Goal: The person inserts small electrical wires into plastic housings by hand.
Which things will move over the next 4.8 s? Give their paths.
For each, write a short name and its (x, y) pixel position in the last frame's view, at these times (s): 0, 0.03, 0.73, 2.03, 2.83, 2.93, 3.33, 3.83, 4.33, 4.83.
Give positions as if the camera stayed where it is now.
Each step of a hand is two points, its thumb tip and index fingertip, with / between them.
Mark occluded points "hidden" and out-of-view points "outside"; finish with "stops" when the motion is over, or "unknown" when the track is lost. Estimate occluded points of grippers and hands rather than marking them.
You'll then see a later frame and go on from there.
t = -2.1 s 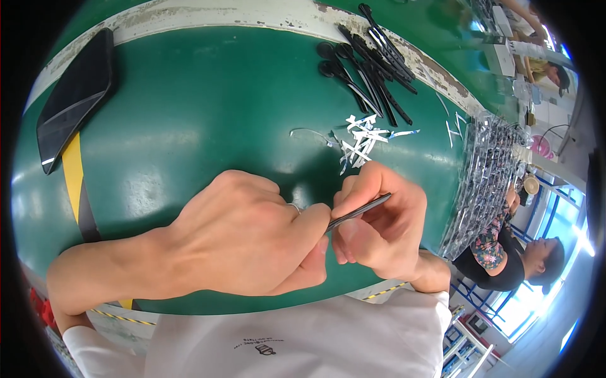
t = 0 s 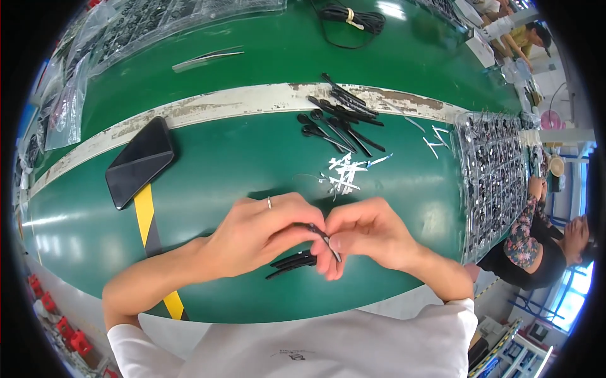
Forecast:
black plastic earphone housing: (326, 240) (326, 243) (322, 261) (323, 246) (322, 235) (321, 225) (319, 216) (337, 218) (338, 220) (346, 210)
left hand: (310, 231)/(318, 221) (312, 232)/(319, 222) (312, 255)/(320, 246) (305, 241)/(315, 230) (309, 230)/(314, 214) (306, 220)/(309, 203) (315, 227)/(305, 211) (324, 223)/(312, 224) (329, 219)/(325, 219) (328, 216)/(328, 221)
right hand: (329, 244)/(318, 250) (328, 247)/(318, 254) (330, 264)/(323, 272) (333, 267)/(316, 262) (332, 267)/(327, 254) (333, 259)/(329, 243) (347, 213)/(334, 206) (344, 215)/(354, 217) (351, 213)/(345, 208) (357, 209)/(354, 204)

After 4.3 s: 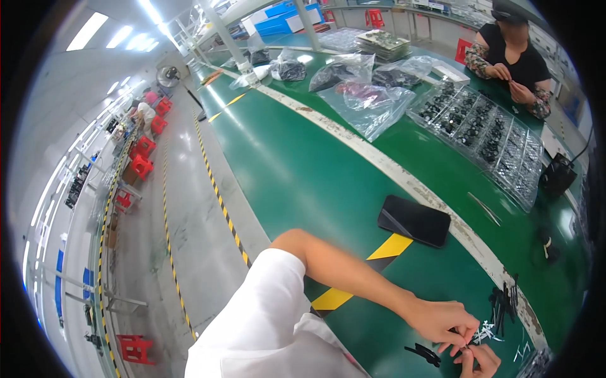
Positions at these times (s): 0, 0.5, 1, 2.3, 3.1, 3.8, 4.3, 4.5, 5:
black plastic earphone housing: (465, 347) (470, 346) (468, 334) (468, 344) (514, 326) (511, 322) stops
black plastic earphone housing: hidden hidden hidden hidden hidden (436, 359) (447, 343) (452, 336) (460, 344)
left hand: (461, 344)/(459, 342) (464, 342)/(458, 345) (464, 337)/(463, 337) (451, 333)/(459, 328) (466, 319)/(462, 327) (433, 362)/(443, 357) (439, 348)/(448, 348) (448, 341)/(455, 333) (452, 337)/(460, 330)
right hand: (470, 349)/(470, 345) (470, 351)/(472, 347) (446, 348)/(481, 324) (470, 353)/(478, 342) (508, 336)/(516, 330) (483, 344)/(486, 339) (530, 345)/(533, 342) (523, 341)/(527, 337) (522, 336)/(527, 335)

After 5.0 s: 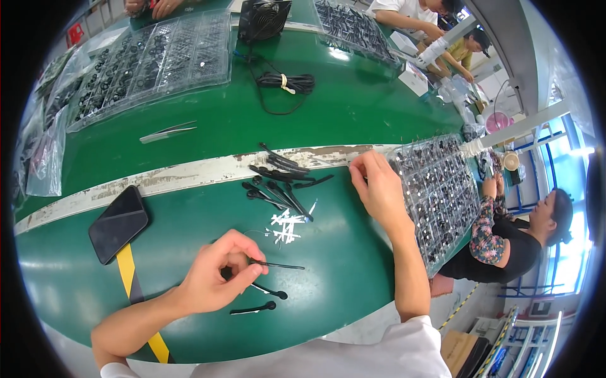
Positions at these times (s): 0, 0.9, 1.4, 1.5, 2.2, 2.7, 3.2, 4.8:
black plastic earphone housing: (276, 266) (281, 260) (275, 264) (276, 263) (273, 268) (278, 274) (281, 278) (259, 274)
left hand: (259, 271)/(258, 258) (261, 270)/(263, 252) (265, 272)/(272, 254) (264, 271)/(271, 257) (263, 273)/(266, 267) (265, 279)/(266, 272) (265, 281)/(266, 274) (238, 266)/(244, 261)
right hand: (354, 172)/(358, 168) (288, 270)/(283, 258) (285, 270)/(281, 262) (282, 266)/(280, 260) (282, 267)/(283, 261) (285, 269)/(287, 267) (290, 274)/(292, 272) (332, 239)/(336, 232)

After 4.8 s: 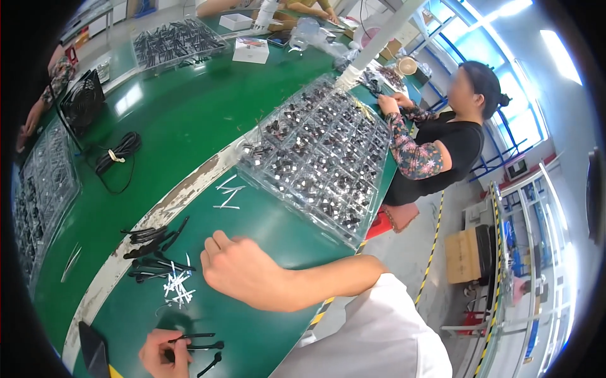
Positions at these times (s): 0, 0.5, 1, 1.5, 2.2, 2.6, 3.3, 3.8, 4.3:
black plastic earphone housing: (193, 335) (201, 333) (203, 337) (203, 335) (207, 336) (205, 337) (199, 340) (193, 341) (195, 342)
thin silver strip: hidden hidden (184, 315) (184, 315) (188, 323) (191, 326) (192, 335) (195, 343) (196, 342)
left hand: (173, 339)/(174, 333) (186, 338)/(181, 333) (195, 340)/(191, 336) (194, 339)/(189, 334) (199, 340)/(194, 334) (199, 342)/(193, 337) (192, 344)/(183, 339) (192, 347)/(180, 345) (195, 348)/(181, 347)
right hand: (229, 269)/(226, 263) (185, 298)/(173, 291) (185, 297)/(180, 293) (189, 303)/(183, 299) (191, 316)/(182, 318) (195, 325)/(183, 327) (200, 327)/(188, 331) (208, 334)/(195, 342) (206, 335)/(194, 342)

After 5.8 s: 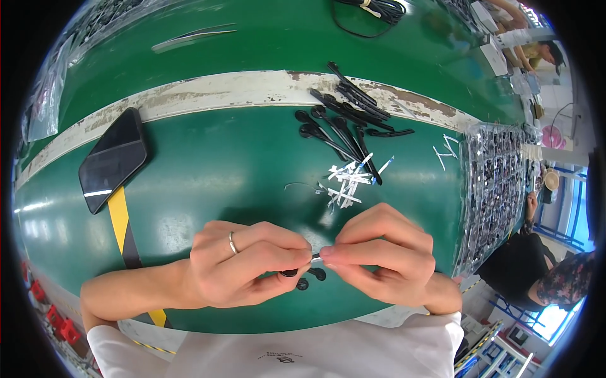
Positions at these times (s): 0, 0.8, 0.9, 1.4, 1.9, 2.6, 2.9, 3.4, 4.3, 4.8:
black plastic earphone housing: (314, 259) (314, 250) (315, 250) (316, 250) (314, 245) (315, 248) (317, 253) stops
thin silver strip: (316, 258) (361, 204) (362, 205) (359, 207) (351, 227) (324, 229) (319, 237) (356, 204) (433, 153) (435, 141)
left hand: (303, 261)/(298, 254) (296, 252)/(288, 249) (293, 251)/(290, 246) (296, 252)/(296, 248) (296, 248)/(298, 239) (300, 252)/(300, 245) (301, 255)/(302, 250) (301, 255)/(301, 252) (301, 258)/(301, 254) (296, 256)/(301, 248)
right hand: (331, 257)/(331, 251) (380, 208)/(364, 186) (377, 209)/(358, 184) (372, 213)/(354, 202) (362, 217)/(365, 207) (343, 235)/(343, 226) (335, 241)/(328, 231) (373, 204)/(368, 199) (442, 161)/(447, 156) (442, 151)/(446, 147)

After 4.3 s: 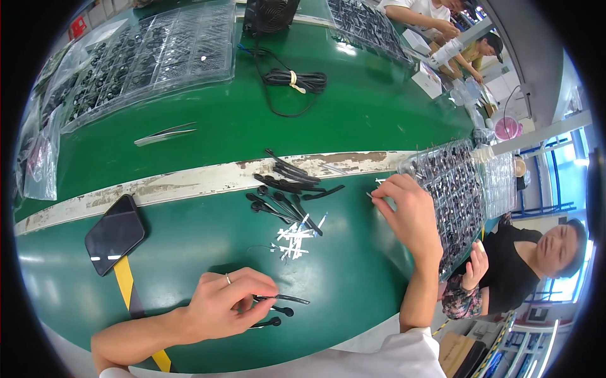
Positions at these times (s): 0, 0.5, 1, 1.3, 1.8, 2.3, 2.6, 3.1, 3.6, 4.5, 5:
thin silver strip: (369, 196) (368, 186) (361, 183) (336, 167) hidden hidden hidden hidden hidden hidden hidden
right hand: (379, 199)/(382, 194) (376, 192)/(379, 187) (370, 189)/(369, 181) (351, 176)/(351, 170) (354, 171)/(358, 169) (347, 175)/(349, 171) (355, 167)/(357, 164) (364, 166)/(364, 160) (359, 167)/(357, 159) (360, 169)/(359, 162) (343, 176)/(349, 174)

